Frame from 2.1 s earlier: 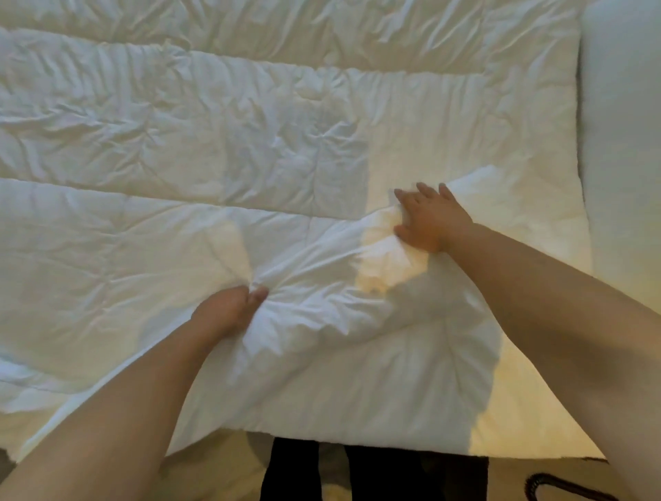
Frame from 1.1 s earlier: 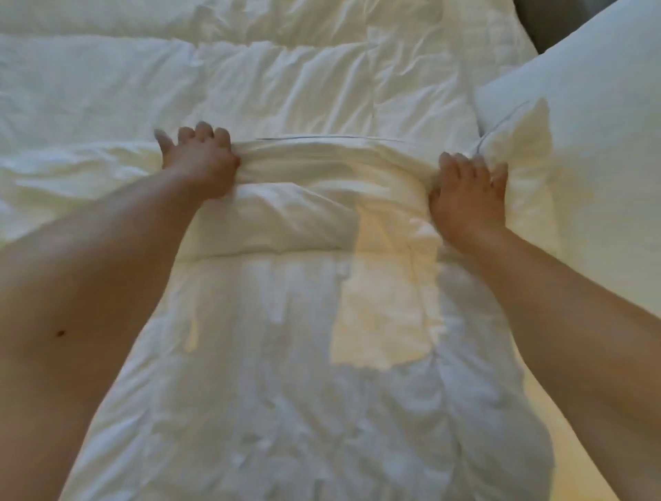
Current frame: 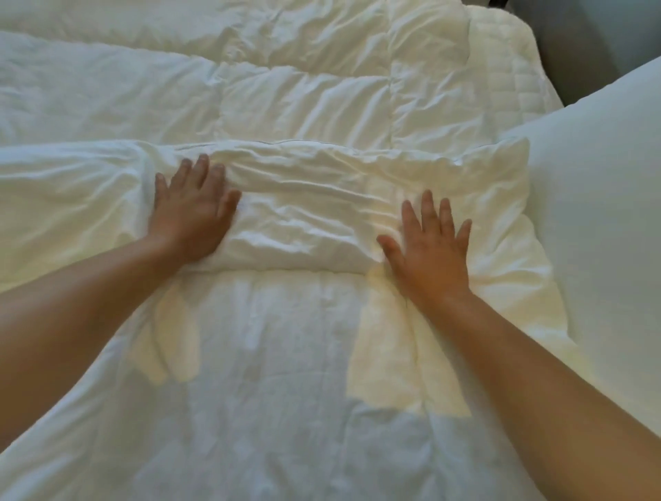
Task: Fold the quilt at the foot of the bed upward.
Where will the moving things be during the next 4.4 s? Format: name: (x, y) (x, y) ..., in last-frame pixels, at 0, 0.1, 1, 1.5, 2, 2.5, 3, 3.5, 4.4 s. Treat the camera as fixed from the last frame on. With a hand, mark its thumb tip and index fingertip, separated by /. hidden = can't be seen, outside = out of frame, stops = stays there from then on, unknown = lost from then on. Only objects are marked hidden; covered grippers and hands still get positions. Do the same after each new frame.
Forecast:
white quilt: (289, 238) (288, 244) outside outside outside (25, 176) outside outside outside
left hand: (234, 190)/(216, 163) (242, 209)/(225, 178) outside outside outside outside outside outside outside
right hand: (386, 235)/(411, 199) (378, 264)/(396, 231) outside/(50, 189) outside outside (19, 137)/(51, 113) (50, 178)/(99, 153) outside/(57, 141) outside

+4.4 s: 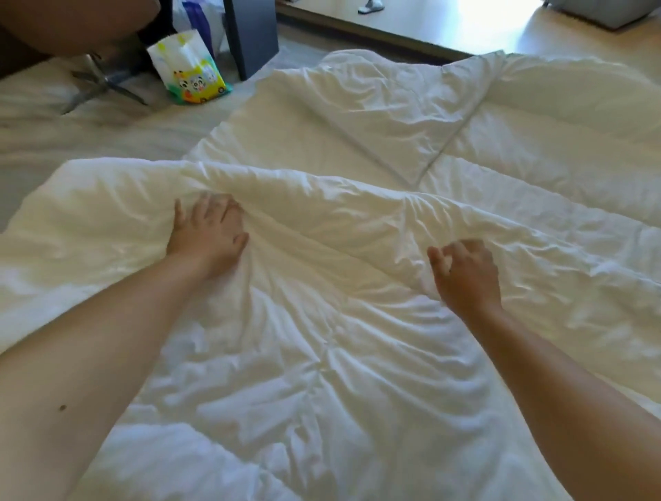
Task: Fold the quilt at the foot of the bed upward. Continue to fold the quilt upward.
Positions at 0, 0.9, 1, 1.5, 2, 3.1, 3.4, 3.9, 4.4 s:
white quilt: (362, 269) (307, 236) (303, 235) (310, 227) (306, 229) (340, 216) (341, 211) (320, 223) (289, 251)
left hand: (243, 229)/(233, 202) (164, 230)/(147, 221) (154, 196)/(132, 190) (203, 163)/(179, 146) (228, 194)/(214, 174) (285, 211)/(278, 189) (284, 208)/(276, 187) (203, 160)/(223, 170) (137, 172)/(140, 165)
right hand: (434, 247)/(443, 256) (316, 257)/(333, 237) (321, 238)/(337, 229) (319, 188)/(347, 165) (325, 215)/(348, 191) (405, 156)/(408, 166) (396, 124)/(393, 123) (187, 244)/(190, 230) (448, 175)/(458, 155)

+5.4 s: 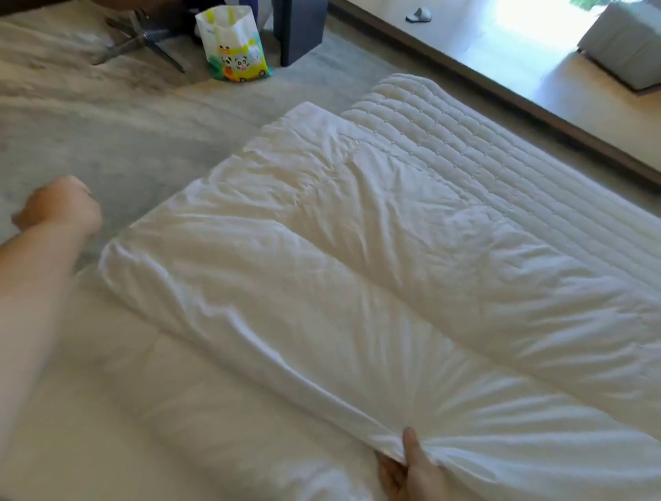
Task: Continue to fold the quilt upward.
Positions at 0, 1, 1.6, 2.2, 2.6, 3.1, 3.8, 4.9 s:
white quilt: (330, 331) (407, 376) (548, 413) (635, 478) outside outside (504, 483) (362, 372)
left hand: (86, 216)/(86, 209) (306, 307)/(301, 280) (525, 404)/(515, 369) (543, 460)/(513, 413) outside outside (335, 414)/(307, 391) unknown
right hand: (402, 426)/(397, 433) (437, 488)/outside outside/(562, 487) outside outside outside outside outside

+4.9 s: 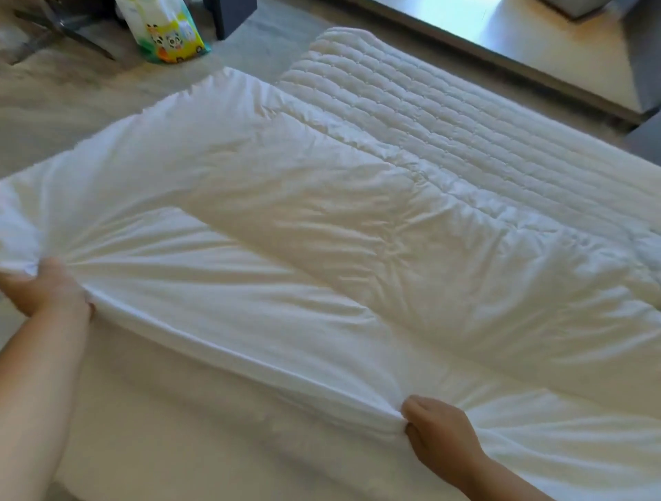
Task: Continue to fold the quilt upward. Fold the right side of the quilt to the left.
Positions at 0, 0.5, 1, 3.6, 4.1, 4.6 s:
white quilt: (320, 300) (374, 306) (480, 334) (632, 338) outside outside
right hand: (415, 430)/(418, 421) (423, 435)/(427, 439) (586, 353)/(587, 340) unknown

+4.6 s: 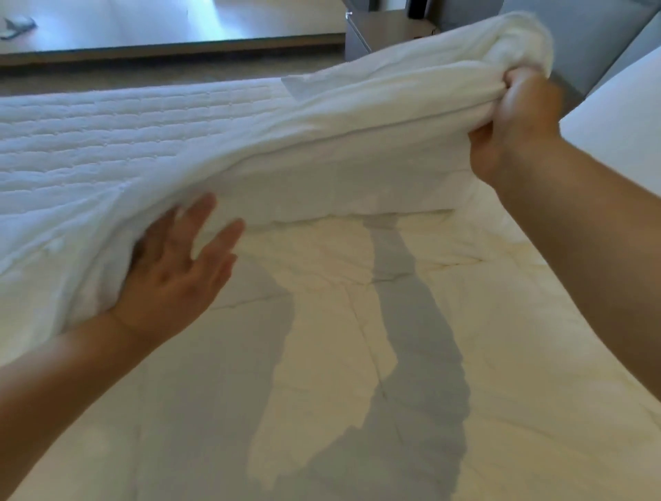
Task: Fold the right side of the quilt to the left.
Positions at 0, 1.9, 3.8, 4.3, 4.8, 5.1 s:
white quilt: (341, 269) (240, 427) hidden (284, 354) (284, 354) (346, 351)
left hand: (229, 250)/(228, 207) outside unknown
right hand: (503, 73)/(490, 61) (581, 386)/(622, 386) unknown

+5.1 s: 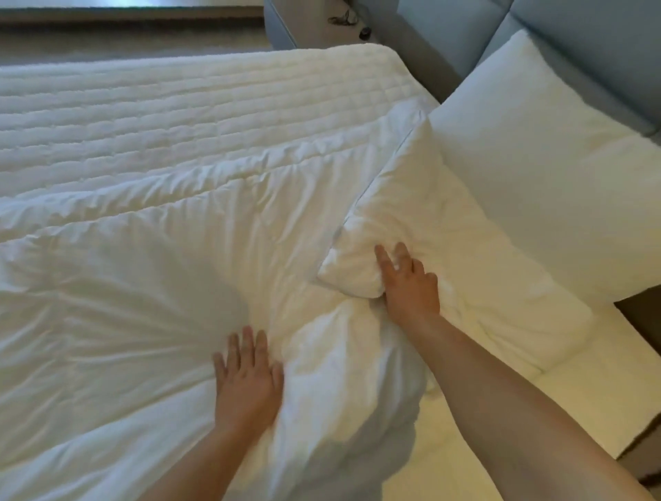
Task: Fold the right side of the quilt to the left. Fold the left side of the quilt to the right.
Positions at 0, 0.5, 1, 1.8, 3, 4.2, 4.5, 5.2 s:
white quilt: (258, 310) (323, 288) (317, 285) (327, 285) (330, 276) (97, 415) (105, 359) (89, 387)
left hand: (275, 361)/(258, 340) (276, 350)/(259, 329) (372, 402)/(363, 387) (313, 406)/(300, 374) (422, 346)/(417, 319) (150, 308)/(94, 311) (194, 296)/(164, 280) (76, 287)/(103, 291)
right hand: (386, 284)/(382, 249) (530, 351)/(529, 353) (546, 328)/(532, 338) (449, 306)/(458, 288) (512, 287)/(512, 285) outside/(186, 465) outside/(195, 439) outside

